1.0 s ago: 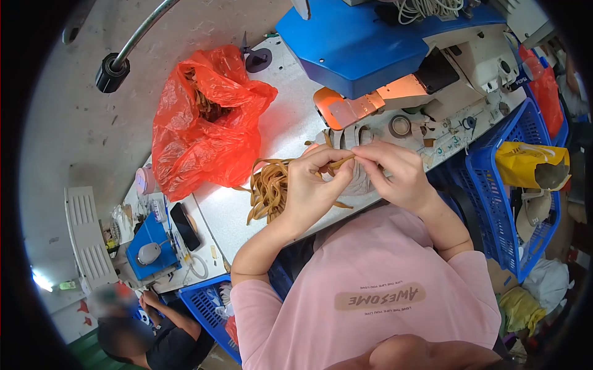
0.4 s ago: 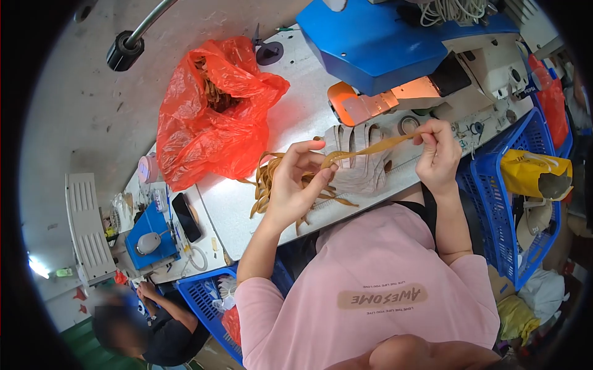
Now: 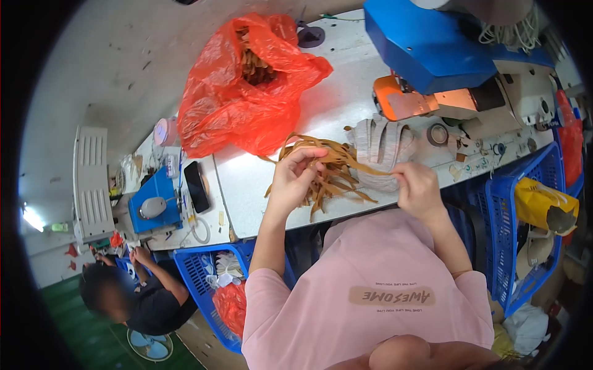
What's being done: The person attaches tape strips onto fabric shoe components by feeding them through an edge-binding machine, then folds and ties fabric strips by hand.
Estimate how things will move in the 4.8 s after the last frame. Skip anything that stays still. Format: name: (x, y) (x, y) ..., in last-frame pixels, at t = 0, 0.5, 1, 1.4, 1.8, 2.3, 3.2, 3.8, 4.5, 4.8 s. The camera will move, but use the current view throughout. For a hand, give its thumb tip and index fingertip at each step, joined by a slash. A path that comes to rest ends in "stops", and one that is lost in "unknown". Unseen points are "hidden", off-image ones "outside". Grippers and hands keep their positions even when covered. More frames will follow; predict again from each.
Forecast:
tan fabric strip: (359, 166) (337, 192) (350, 200) (350, 200) hidden hidden hidden hidden hidden hidden
white fabric shoe piece: (376, 148) (376, 148) (376, 148) (376, 148) (376, 148) (380, 142) (373, 131) (338, 178) hidden hidden
left hand: (318, 166)/(323, 151) (287, 164)/(288, 156) (289, 205)/(289, 198) (320, 213)/(323, 209) (364, 216)/(367, 212) (375, 191)/(375, 178) (347, 172)/(342, 168) (364, 260)/(349, 267) outside outside
right hand: (398, 173)/(397, 172) (353, 188)/(352, 185) (384, 170)/(383, 163) (386, 178)/(385, 167) (385, 176)/(384, 165) (386, 168)/(388, 163) (384, 166)/(382, 160) (386, 193)/(375, 176) (339, 205)/(336, 185) (329, 208)/(327, 191)

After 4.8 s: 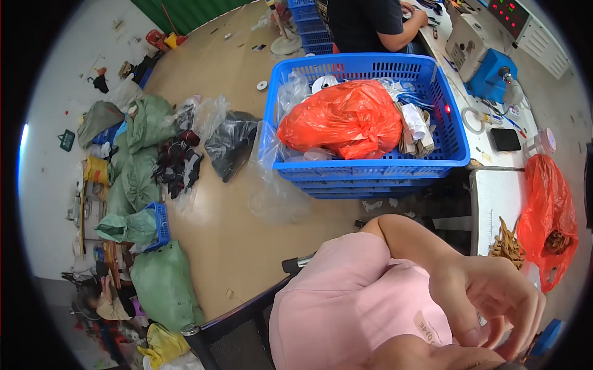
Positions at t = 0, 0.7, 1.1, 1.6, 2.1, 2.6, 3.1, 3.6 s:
left hand: (465, 355)/(507, 349) (481, 347)/(507, 340) (494, 338)/(496, 331) (500, 339)/(531, 321) (515, 332)/(540, 318) (520, 319)/(549, 311) (503, 338)/(537, 323) (510, 327)/(544, 314)
right hand: (517, 296)/(519, 292) (512, 296)/(513, 293) (510, 297)/(511, 294) (509, 297)/(509, 295) (510, 297)/(509, 295) (517, 296)/(517, 293) (505, 301)/(504, 299) (506, 298)/(506, 297)

